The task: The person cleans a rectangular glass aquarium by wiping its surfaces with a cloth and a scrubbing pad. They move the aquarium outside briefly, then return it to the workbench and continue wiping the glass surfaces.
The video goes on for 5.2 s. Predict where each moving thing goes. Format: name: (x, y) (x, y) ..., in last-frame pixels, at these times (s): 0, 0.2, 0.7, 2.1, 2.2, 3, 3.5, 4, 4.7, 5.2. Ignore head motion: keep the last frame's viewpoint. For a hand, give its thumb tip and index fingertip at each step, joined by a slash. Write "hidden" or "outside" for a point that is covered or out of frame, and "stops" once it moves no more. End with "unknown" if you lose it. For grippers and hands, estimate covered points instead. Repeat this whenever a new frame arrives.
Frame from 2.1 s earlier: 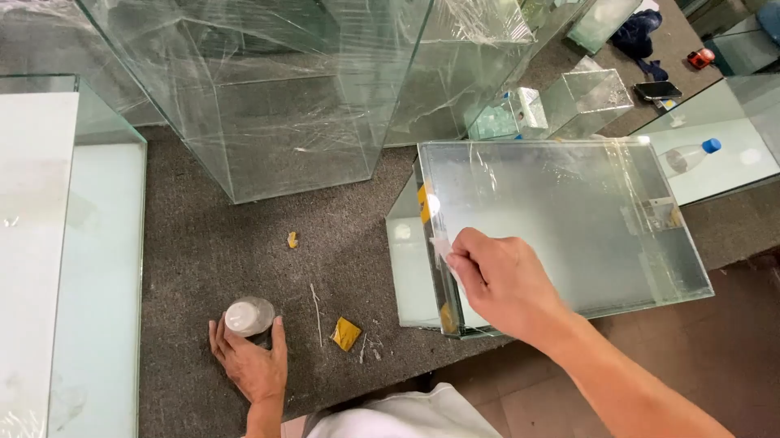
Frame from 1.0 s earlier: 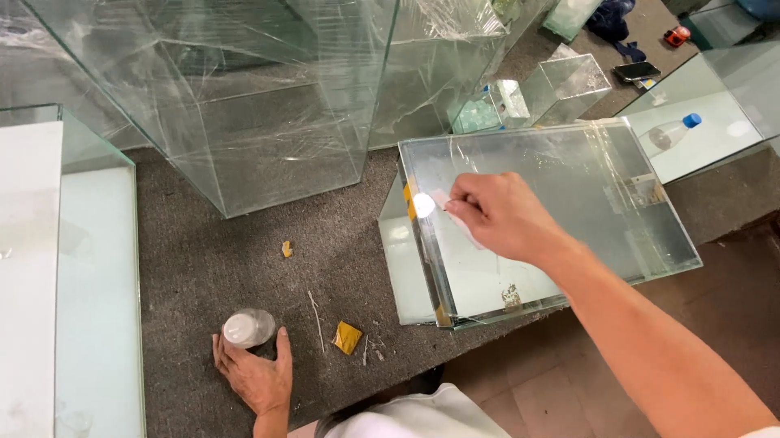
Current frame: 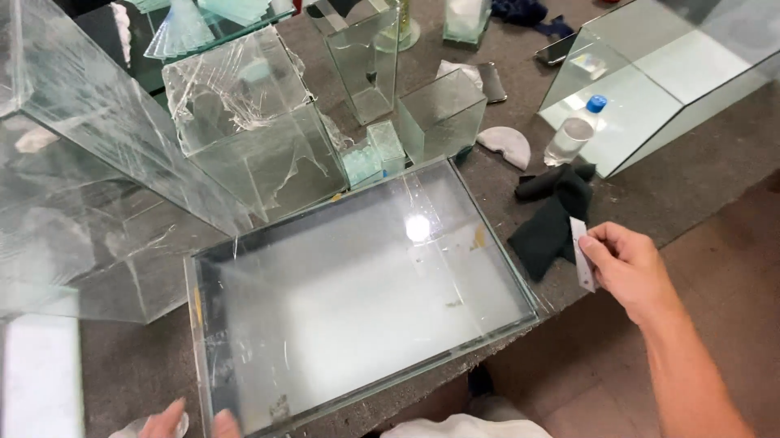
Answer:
thin metal scraper blade: (583, 254) (545, 281) (544, 186) (340, 218) (367, 189) (502, 263) stops
black wiping cloth: (548, 229) (548, 229) (548, 229) (548, 229) (548, 229) (551, 232) (468, 167) (299, 230) (358, 241) (301, 312)
left hand: (268, 391)/(199, 379) (287, 344)/(196, 344) (276, 319)/(199, 331) (283, 328)/(221, 324) (274, 335)/(200, 330) (272, 324)/(203, 329) (255, 331)/(193, 340) (255, 332)/(191, 337) (252, 338)/(194, 342) outside
right hand: (584, 239)/(584, 255) (545, 277)/(552, 284) (545, 183)/(543, 189) (347, 205)/(351, 216) (366, 175)/(376, 183) (548, 219)/(562, 180) (493, 154)/(492, 123) (300, 212)/(279, 201) (323, 228)/(322, 197) (304, 298)/(274, 254)

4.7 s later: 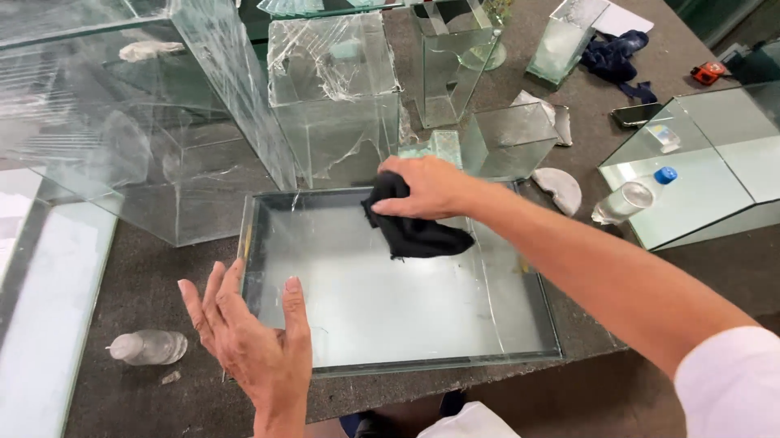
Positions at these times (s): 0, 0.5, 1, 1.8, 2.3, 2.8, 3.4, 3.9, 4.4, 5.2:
black wiping cloth: (412, 226) (350, 271) (261, 360) (411, 355) (432, 339) outside (571, 381) (602, 288) (588, 292) (588, 292)
half-round white scrubbing pad: (558, 189) (558, 189) (558, 189) (558, 189) (558, 189) (558, 189) (558, 189) (558, 189) (546, 187) (640, 170)
left hand: (292, 281)/(239, 269) outside/(133, 420) (284, 413)/(227, 396) (281, 406)/(235, 393) outside/(288, 435) (451, 426)/(426, 375) (537, 267)/(497, 214) (517, 272)/(493, 222) (482, 286)/(440, 245) (437, 274)/(436, 212)
right hand: (378, 206)/(382, 178) (340, 264)/(326, 215) (270, 361)/(231, 325) (422, 389)/(395, 343) (470, 388)/(427, 347) outside/(603, 422) (580, 368)/(568, 347) (573, 268)/(576, 244) (545, 202)/(564, 198) (665, 156)/(625, 146)

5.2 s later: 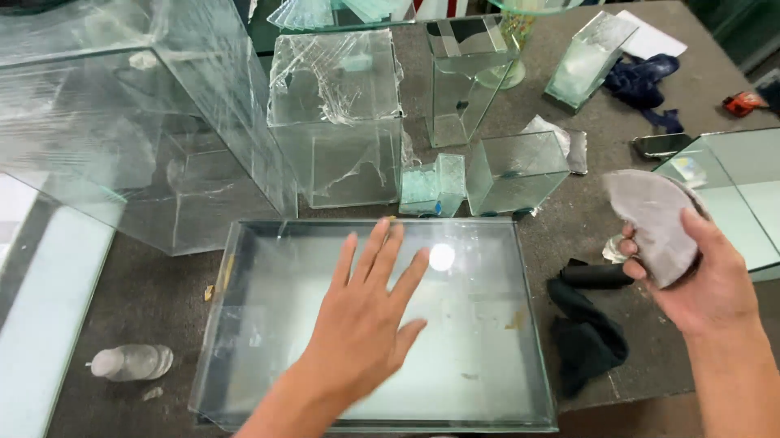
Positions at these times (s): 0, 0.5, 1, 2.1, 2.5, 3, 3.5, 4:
half-round white scrubbing pad: (656, 225) (459, 206) (319, 212) (332, 209) (409, 208) (497, 204) (451, 211) (327, 204)
left hand: (424, 319)/(426, 254) (369, 436)/(345, 332) outside/(358, 332) (356, 368)/(366, 341) (336, 368)/(351, 335) (356, 384)/(359, 333) (346, 391)/(349, 335) (387, 431)/(372, 331)
right hand: (685, 214)/(641, 195) (450, 198)/(466, 194) (317, 220)/(325, 200) (322, 210)/(354, 215) (405, 206)/(433, 201) (492, 196)/(500, 208) (452, 195)/(479, 228) (320, 195)/(336, 187)

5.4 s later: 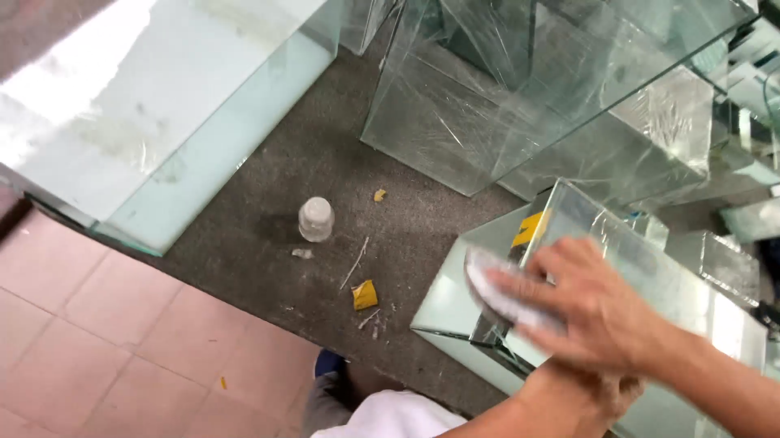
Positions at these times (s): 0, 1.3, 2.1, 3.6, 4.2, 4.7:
half-round white scrubbing pad: (502, 290) (733, 279) (753, 279) outside outside (732, 417)
left hand: (605, 393)/(645, 363) outside/(651, 366) outside/(659, 360) (524, 340)/(537, 292) (701, 417)/(675, 356) (616, 334)/(630, 278)
right hand: (519, 327)/(486, 276) (747, 271)/(721, 288) (754, 275)/(736, 299) outside outside (728, 435)/(747, 410)

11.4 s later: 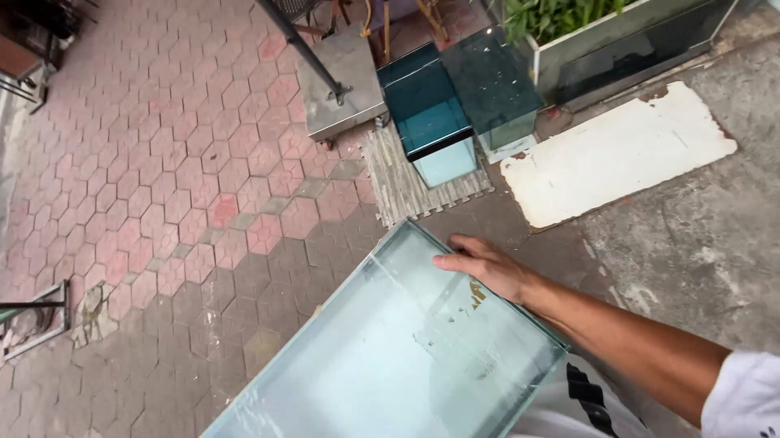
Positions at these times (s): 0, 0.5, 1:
rectangular glass aquarium: (390, 359) (308, 191) (293, 116)
right hand: (439, 259)/(462, 265) (362, 156)/(391, 170) (344, 132)/(358, 145)

